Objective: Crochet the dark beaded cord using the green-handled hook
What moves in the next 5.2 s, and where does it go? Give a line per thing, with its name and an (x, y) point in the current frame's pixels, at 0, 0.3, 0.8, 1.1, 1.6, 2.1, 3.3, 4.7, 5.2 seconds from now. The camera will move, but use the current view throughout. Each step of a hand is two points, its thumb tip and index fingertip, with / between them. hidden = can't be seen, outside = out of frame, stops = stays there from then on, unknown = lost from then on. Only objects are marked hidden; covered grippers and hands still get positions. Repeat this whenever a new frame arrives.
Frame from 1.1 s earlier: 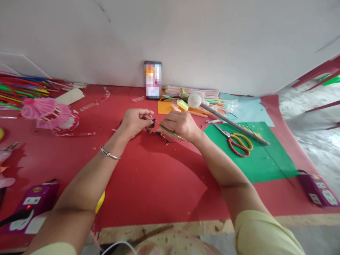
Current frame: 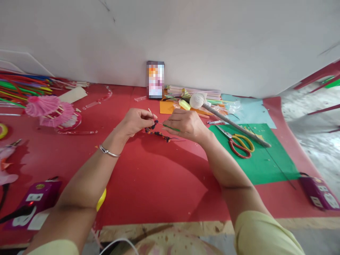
green-handled crochet hook: (170, 128) (181, 123) (173, 114) (173, 116) (175, 118) (176, 120) (174, 118) (176, 121) (177, 123)
left hand: (157, 124)/(156, 120) (157, 129)/(161, 125) (161, 116)/(162, 108) (159, 114)/(158, 106) (160, 118)/(162, 112) (154, 124)/(161, 119) (159, 117)/(160, 105) (160, 128)/(163, 120) (155, 129)/(160, 124)
right hand: (164, 129)/(163, 129) (169, 127)/(169, 130) (168, 108)/(165, 117) (167, 110)/(165, 120) (165, 117)/(162, 117) (168, 126)/(164, 122) (172, 108)/(165, 117) (169, 128)/(165, 123) (169, 130)/(165, 125)

